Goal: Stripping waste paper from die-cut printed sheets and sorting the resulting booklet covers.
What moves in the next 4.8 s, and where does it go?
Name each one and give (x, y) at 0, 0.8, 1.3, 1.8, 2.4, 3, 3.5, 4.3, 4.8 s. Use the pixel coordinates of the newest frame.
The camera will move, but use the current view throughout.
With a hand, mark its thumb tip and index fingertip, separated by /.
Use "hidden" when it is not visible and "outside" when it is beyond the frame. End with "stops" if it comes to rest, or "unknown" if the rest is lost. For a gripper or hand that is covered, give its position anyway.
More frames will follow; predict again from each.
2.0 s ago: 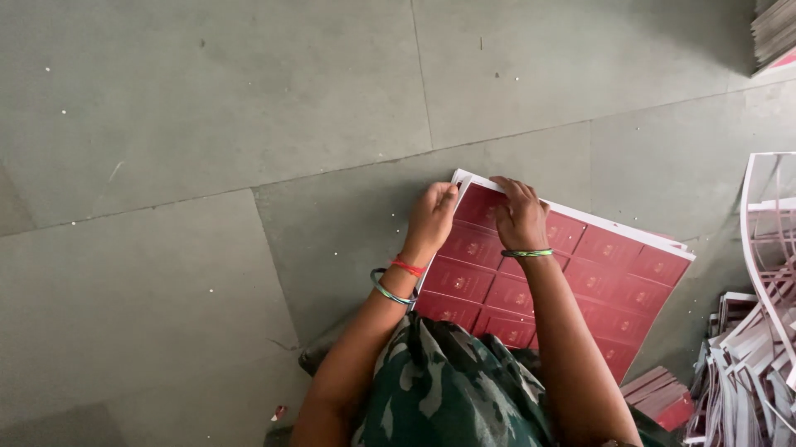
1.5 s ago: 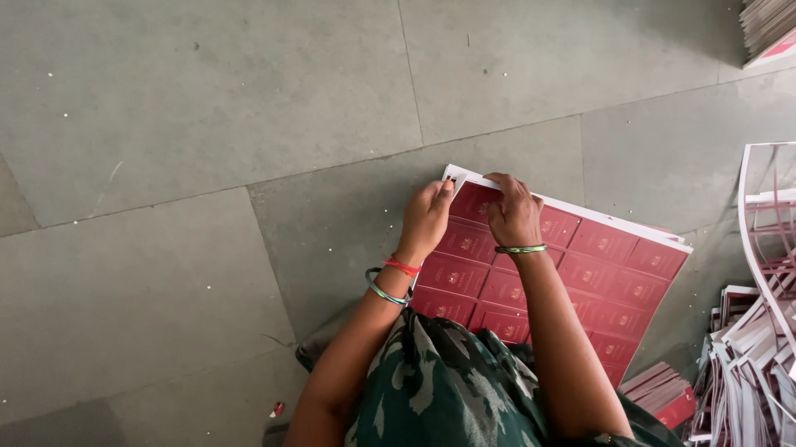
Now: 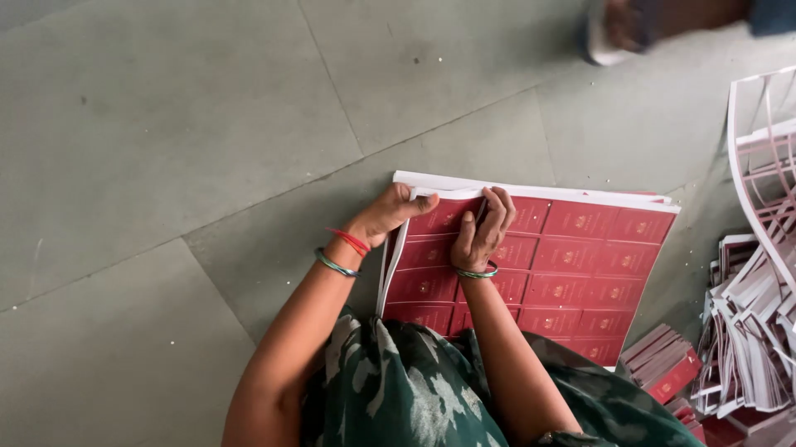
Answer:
stack of red die-cut printed sheets: (522, 267) (531, 267) (525, 245) (531, 232) (519, 231) (515, 271) (506, 266) (511, 256) (510, 255)
bunch of red booklet covers: hidden hidden hidden hidden hidden (428, 207) (487, 193) (421, 225) (478, 236)
left hand: (436, 195)/(447, 195) (425, 214)/(440, 198) (411, 188)/(410, 191) (400, 182)/(407, 195) (396, 176)/(403, 194) (393, 184)/(405, 195) (387, 176)/(401, 191) (396, 192)/(400, 215) (424, 239)/(430, 216)
right hand: (471, 211)/(488, 188) (474, 192)/(483, 176) (414, 170)/(421, 167) (406, 171)/(423, 186) (424, 200)/(424, 174) (420, 216)/(424, 210) (483, 199)/(488, 189) (414, 218)/(422, 210) (516, 205)/(489, 218)

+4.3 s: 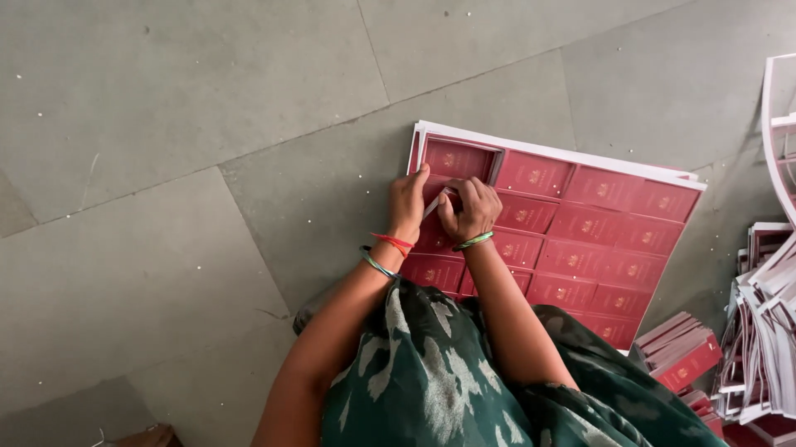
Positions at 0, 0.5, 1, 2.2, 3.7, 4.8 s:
bunch of red booklet covers: (448, 199) (510, 215) (539, 200) (528, 184) (466, 198) (461, 213)
left hand: (424, 166)/(428, 190) (450, 214)/(459, 192) (441, 223)/(463, 198) (437, 237)/(464, 200) (437, 161)/(432, 189) (434, 160)/(440, 185)
right hand: (441, 191)/(450, 183) (554, 181)/(522, 196) (570, 158)/(544, 184) (535, 129)/(529, 166) (431, 193)/(462, 194) (425, 205)/(456, 206)

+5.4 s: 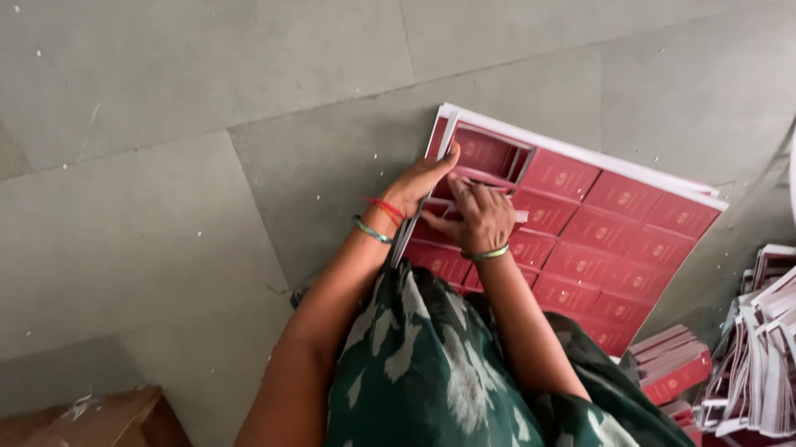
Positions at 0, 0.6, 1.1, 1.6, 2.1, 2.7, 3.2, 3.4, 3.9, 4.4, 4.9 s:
stack of red die-cut printed sheets: (555, 238) (552, 234) (552, 233) (554, 231) (556, 226) (557, 238) (560, 235) (558, 236) (566, 236) (562, 230) (556, 221)
bunch of red booklet covers: (473, 210) (476, 212) (472, 214) (477, 212) (474, 212) (584, 201) (518, 191) (502, 194) (507, 188) (507, 196) (590, 186)
left hand: (451, 154)/(456, 176) (447, 156)/(442, 182) (444, 155)/(441, 180) (449, 164)/(455, 171) (444, 156)/(439, 180) (451, 169)/(454, 173) (458, 208)/(467, 193) (452, 215)/(465, 200) (465, 201)/(476, 190) (458, 172)/(467, 176) (458, 164)/(451, 185)
right hand: (426, 209)/(454, 180) (427, 205)/(460, 184) (428, 209)/(462, 198) (431, 204)/(466, 193) (431, 205)/(468, 193) (557, 196)/(599, 204) (513, 180)/(519, 168) (493, 175)/(509, 180) (503, 158)/(510, 175) (443, 184)/(484, 185) (550, 173)/(592, 182)

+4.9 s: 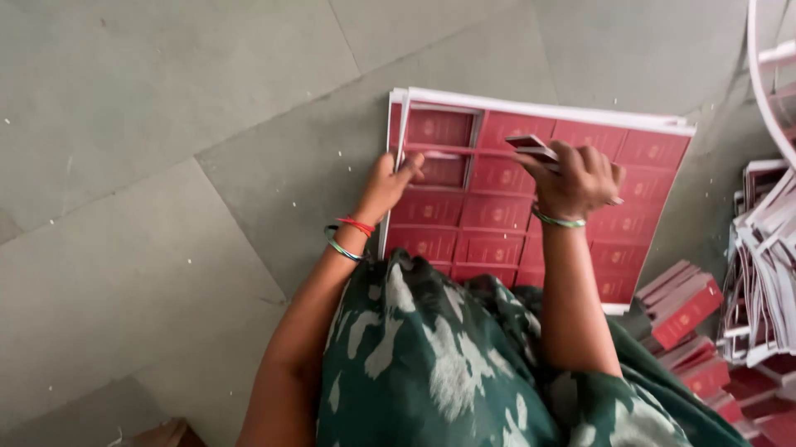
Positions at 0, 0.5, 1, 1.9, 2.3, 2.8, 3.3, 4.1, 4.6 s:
bunch of red booklet covers: (553, 161) (490, 202) (478, 193) (457, 221) (454, 220) (449, 215) (456, 213) (578, 174) (572, 148)
left hand: (422, 163)/(423, 184) (420, 209)/(424, 198) (419, 207)/(431, 214) (424, 195)/(445, 210) (424, 187)/(440, 193) (417, 179)/(414, 201) (411, 177)/(410, 202) (411, 182)/(416, 191) (406, 184)/(408, 192)
right hand: (511, 156)/(555, 157) (484, 184)/(494, 171) (472, 179)/(489, 195) (413, 232)/(452, 216) (407, 225)/(444, 210) (410, 221)/(446, 206) (435, 226)/(475, 210) (566, 178)/(570, 175) (538, 166)/(569, 168)

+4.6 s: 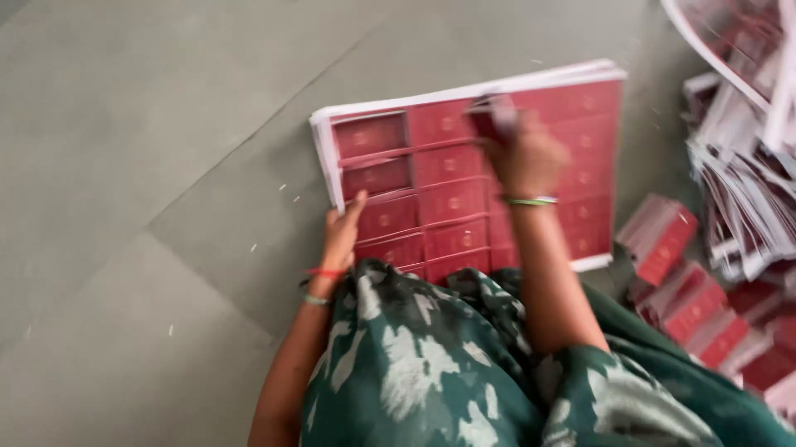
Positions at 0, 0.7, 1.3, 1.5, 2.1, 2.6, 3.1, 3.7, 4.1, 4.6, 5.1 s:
stack of red die-cut printed sheets: (484, 184) (497, 188) (502, 176) (500, 176) (498, 176) (498, 180) (491, 178) (497, 179) (497, 176) (490, 174) (488, 177)
bunch of red booklet covers: (498, 118) (657, 182) (649, 168) stops
bunch of red booklet covers: hidden hidden hidden hidden (408, 236) (413, 209) (469, 162) (407, 265) (400, 268) (408, 263) (397, 268)
left hand: (359, 199)/(367, 204) (362, 211)/(370, 211) (383, 243)/(399, 225) (386, 252)/(399, 233) (390, 247)/(407, 231) (375, 239)/(388, 209) (365, 236)/(367, 234) (371, 226)/(389, 239) (371, 226)/(388, 245) (366, 226)/(380, 235) (361, 224)/(376, 246)
right hand: (478, 141)/(509, 134) (654, 170)/(666, 181) (421, 178)/(415, 163) (429, 176)/(422, 166) (427, 172)/(423, 166) (436, 212)/(434, 206) (485, 171)/(480, 156) (397, 274)/(410, 243) (392, 282)/(405, 253) (395, 275)/(417, 252) (387, 281)/(402, 255)

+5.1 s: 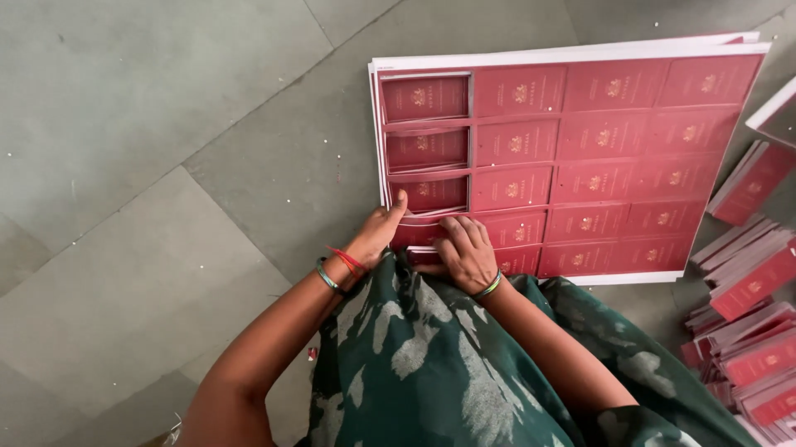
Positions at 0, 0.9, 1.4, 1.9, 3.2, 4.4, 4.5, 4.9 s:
stack of red die-cut printed sheets: (555, 165) (558, 164) (561, 167) (561, 166) (566, 165) (578, 162) (584, 153) (547, 160)
bunch of red booklet covers: (435, 255) (432, 243) (433, 260) (432, 254) (435, 255) (525, 160) (557, 126) (750, 209)
left hand: (402, 196)/(414, 219) (397, 187)/(414, 211) (401, 192)/(426, 214) (400, 190)/(428, 213) (425, 227)/(427, 222) (429, 184)/(424, 178) (429, 175)/(427, 166) (389, 181)/(391, 175)
right hand: (422, 266)/(443, 242) (411, 260)/(438, 221) (425, 274)/(443, 242) (416, 268)/(439, 225) (432, 261)/(438, 229) (542, 165)/(535, 150) (564, 155)/(567, 138) (750, 203)/(780, 192)

